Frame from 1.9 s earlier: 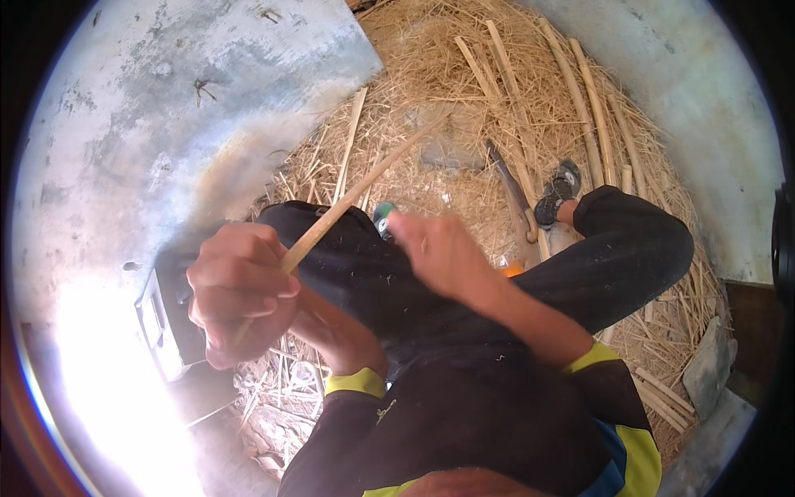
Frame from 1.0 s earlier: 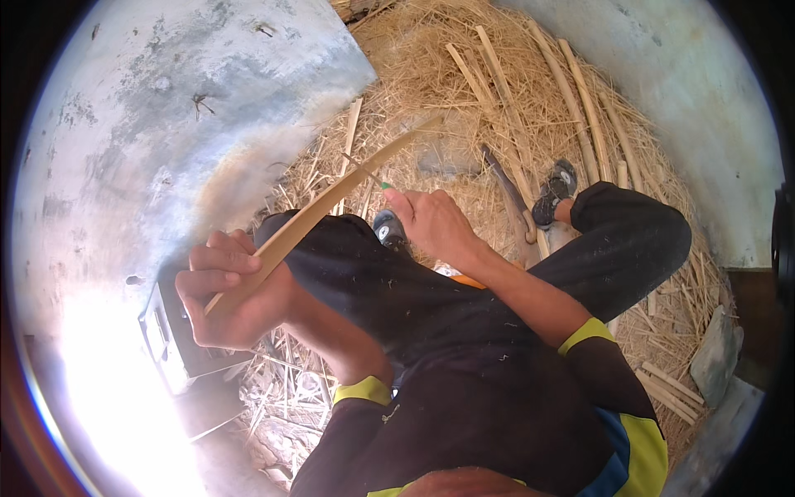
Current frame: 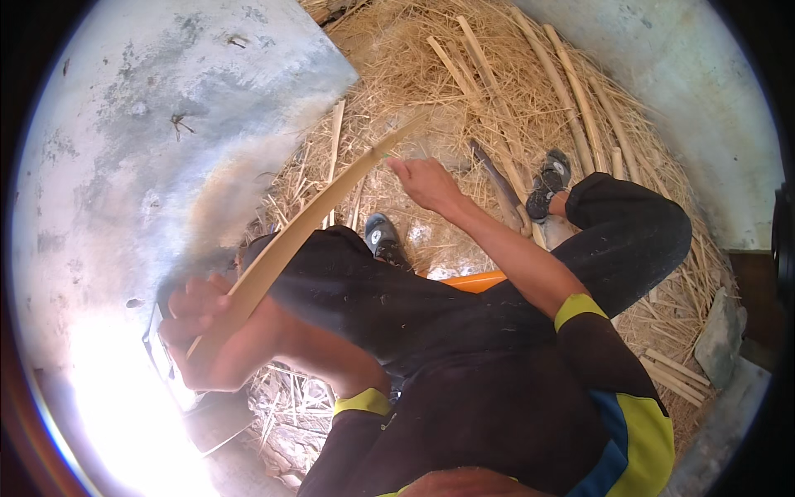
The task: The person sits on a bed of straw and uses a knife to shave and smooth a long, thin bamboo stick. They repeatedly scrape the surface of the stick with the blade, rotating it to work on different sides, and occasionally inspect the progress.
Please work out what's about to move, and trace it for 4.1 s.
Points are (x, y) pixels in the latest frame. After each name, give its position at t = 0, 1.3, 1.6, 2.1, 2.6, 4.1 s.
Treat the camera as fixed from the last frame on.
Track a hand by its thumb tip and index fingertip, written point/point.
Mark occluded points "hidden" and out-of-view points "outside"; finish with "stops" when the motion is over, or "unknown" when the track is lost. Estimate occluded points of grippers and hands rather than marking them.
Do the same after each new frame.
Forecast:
long thin bamboo strip: (311, 216) (288, 247) (292, 249) (286, 248) (293, 251) (284, 238)
green-handled knife: (386, 160) (360, 195) (380, 180) (374, 190) (359, 211) (376, 178)
left hand: (179, 333)/(205, 325) (178, 334)/(215, 313) (183, 333)/(217, 313) (179, 334)/(214, 312) (185, 342)/(221, 319) (178, 325)/(205, 311)
right hand: (403, 158)/(418, 177) (362, 211)/(390, 222) (382, 194)/(411, 213) (377, 194)/(407, 215) (378, 211)/(398, 227) (380, 191)/(405, 211)

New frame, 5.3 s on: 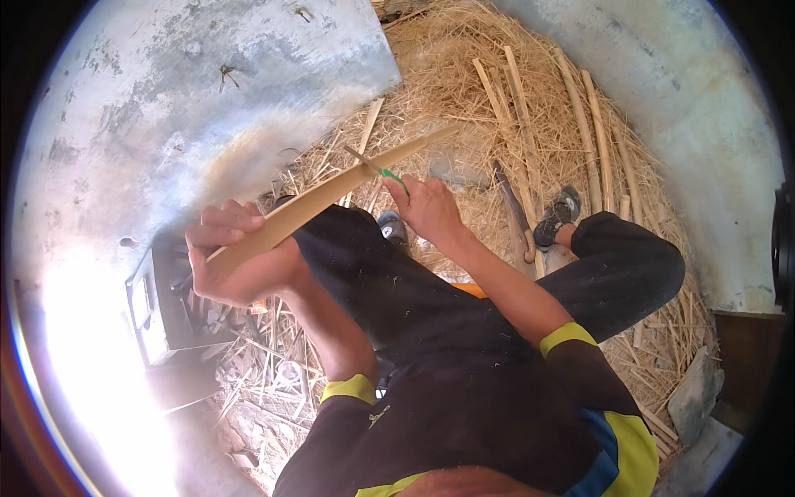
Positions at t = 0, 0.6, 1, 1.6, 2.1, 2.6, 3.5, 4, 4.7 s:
long thin bamboo strip: (325, 195) (326, 195) (338, 189) (345, 186) (348, 203) (342, 211) (348, 201) (355, 200) (356, 191)
green-handled knife: (384, 173) (404, 169) (431, 157) (442, 150) (385, 184) (392, 185) (408, 182) (405, 184) (426, 170)
left hand: (192, 252)/(226, 241) (193, 251)/(231, 241) (196, 253)/(231, 244) (194, 257)/(233, 248) (213, 266)/(261, 254) (214, 266)/(261, 251) (224, 258)/(258, 256) (225, 272)/(260, 267) (220, 271)/(252, 258)
right hand: (382, 183)/(401, 199) (411, 172)/(423, 195) (430, 159)/(440, 185) (449, 154)/(446, 168) (391, 195)/(404, 195) (402, 195)/(419, 199) (410, 193)/(424, 203) (413, 191)/(427, 197) (426, 172)/(438, 182)

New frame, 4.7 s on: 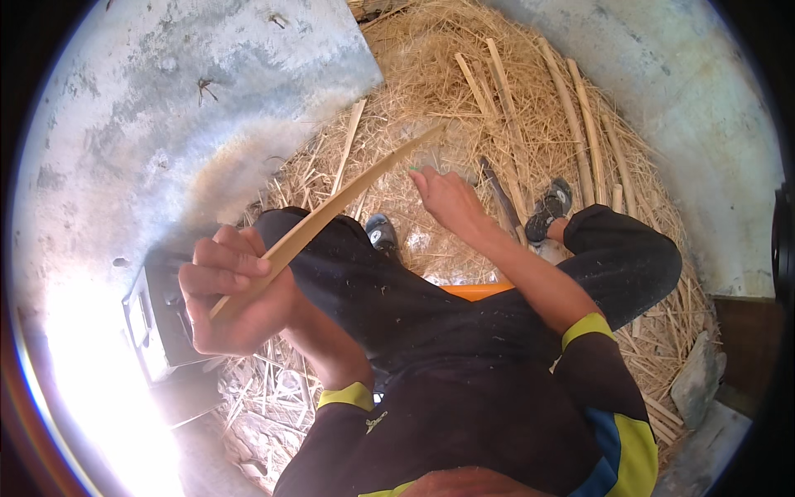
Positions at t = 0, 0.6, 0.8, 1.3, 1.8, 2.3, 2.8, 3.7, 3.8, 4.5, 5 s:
long thin bamboo strip: (328, 211) (322, 204) (320, 207) (311, 223) (330, 232) (316, 239) (325, 231) (326, 218) (325, 226) (325, 250) (322, 254)
green-handled knife: (409, 173) (417, 163) (425, 157) (375, 177) (367, 215) (391, 207) (411, 180) (440, 161) (398, 178) (383, 236) (357, 246)
left hand: (199, 305)/(229, 289) (181, 291)/(216, 280) (184, 297)/(216, 288) (221, 316)/(246, 300) (215, 327)/(262, 308) (209, 316)/(254, 295) (212, 317)/(250, 302) (178, 327)/(248, 301) (183, 334)/(262, 305) (204, 342)/(272, 300) (227, 349)/(266, 299)
right hand: (409, 176)/(422, 184) (418, 165)/(431, 173) (421, 170)/(433, 178) (381, 190)/(395, 203) (369, 225)/(391, 226) (393, 220)/(406, 219) (413, 187)/(424, 189) (449, 158)/(456, 169) (404, 189)/(413, 196) (380, 249)/(400, 245) (363, 259)/(384, 252)

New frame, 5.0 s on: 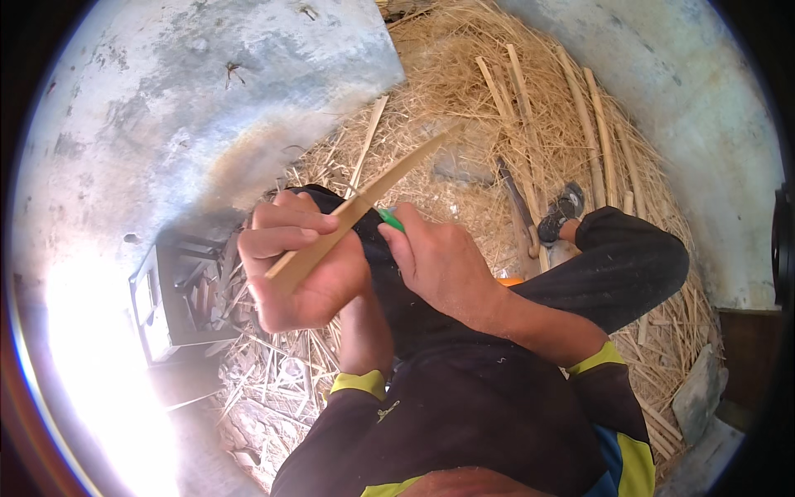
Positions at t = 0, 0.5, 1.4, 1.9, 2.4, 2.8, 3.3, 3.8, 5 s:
long thin bamboo strip: (360, 203) (341, 203) (366, 191) (368, 189) (381, 186) (372, 182) (373, 179) (365, 173) (359, 179)
green-handled knife: (385, 215) (393, 201) (388, 202) (400, 194) (428, 176) (412, 186) (423, 165) (434, 156) (428, 151)
left hand: (250, 289)/(298, 244) (237, 272)/(283, 236) (241, 267)/(284, 240) (241, 254)/(279, 237) (245, 258)/(289, 231) (233, 262)/(273, 237) (232, 262)/(268, 243) (221, 257)/(249, 243) (242, 276)/(286, 254)
right hand: (390, 226)/(410, 223) (393, 225)/(412, 223) (391, 218)/(408, 218) (401, 206)/(419, 206) (428, 184)/(442, 184) (412, 196)/(426, 198) (424, 173)/(436, 176) (432, 161)/(444, 166) (431, 159)/(438, 165)

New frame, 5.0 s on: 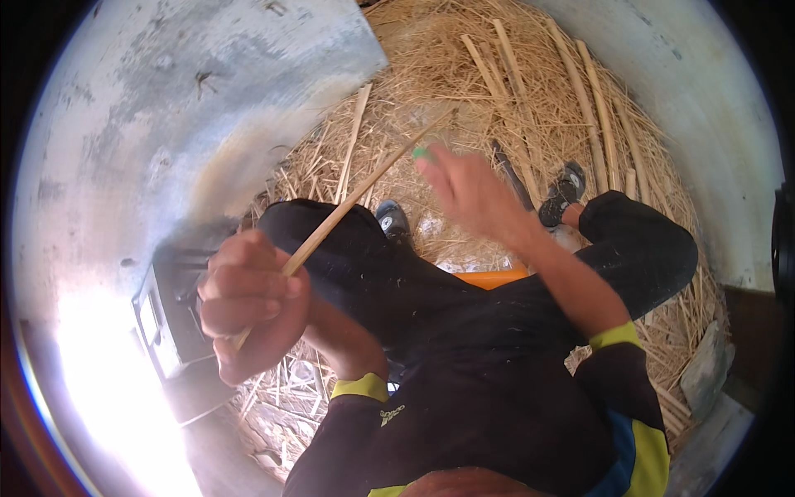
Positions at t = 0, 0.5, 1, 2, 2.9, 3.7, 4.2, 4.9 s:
long thin bamboo strip: (338, 214) (338, 243) (339, 229) (336, 234) (346, 205) (343, 189) (341, 191) (362, 221)
green-handled knife: (419, 153) (412, 204) (432, 176) (416, 182) (425, 160) (410, 149) (420, 132) (412, 215)
left hand: (228, 342)/(269, 310) (241, 360)/(297, 308) (222, 321)/(267, 282) (225, 329)/(268, 281) (215, 312)/(245, 286) (194, 293)/(226, 276) (192, 305)/(225, 286) (263, 359)/(296, 319)
right hand: (423, 164)/(431, 167) (406, 222)/(423, 219) (430, 192)/(442, 182) (415, 190)/(429, 184) (425, 167)/(435, 167) (412, 158)/(424, 159) (431, 147)/(434, 140) (411, 226)/(427, 217)

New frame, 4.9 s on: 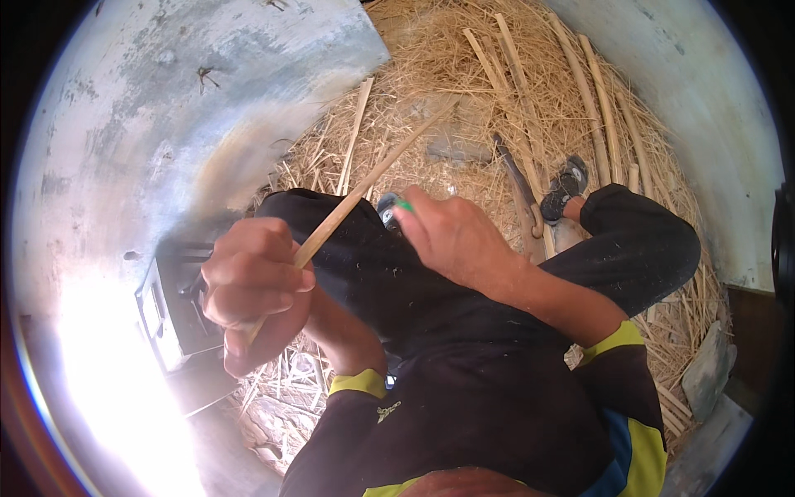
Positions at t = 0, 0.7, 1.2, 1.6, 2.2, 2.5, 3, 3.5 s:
long thin bamboo strip: (344, 207) (337, 209) (342, 192) (345, 189) (345, 189) (340, 194) (343, 195) (345, 178)
green-handled knife: (401, 205) (411, 168) (417, 158) (416, 153) (479, 142) (458, 135) (416, 124) (498, 143)
left hand: (248, 342)/(281, 304) (232, 335)/(265, 296) (223, 318)/(244, 286) (213, 320)/(237, 288) (216, 316)/(241, 287) (226, 305)/(247, 279) (221, 317)/(254, 278) (214, 302)/(246, 275)
right hand: (401, 216)/(416, 208) (411, 180)/(425, 180) (417, 164)/(429, 162) (423, 159)/(431, 159) (481, 159)/(481, 157) (455, 147)/(459, 151) (423, 133)/(429, 129) (500, 151)/(505, 153)

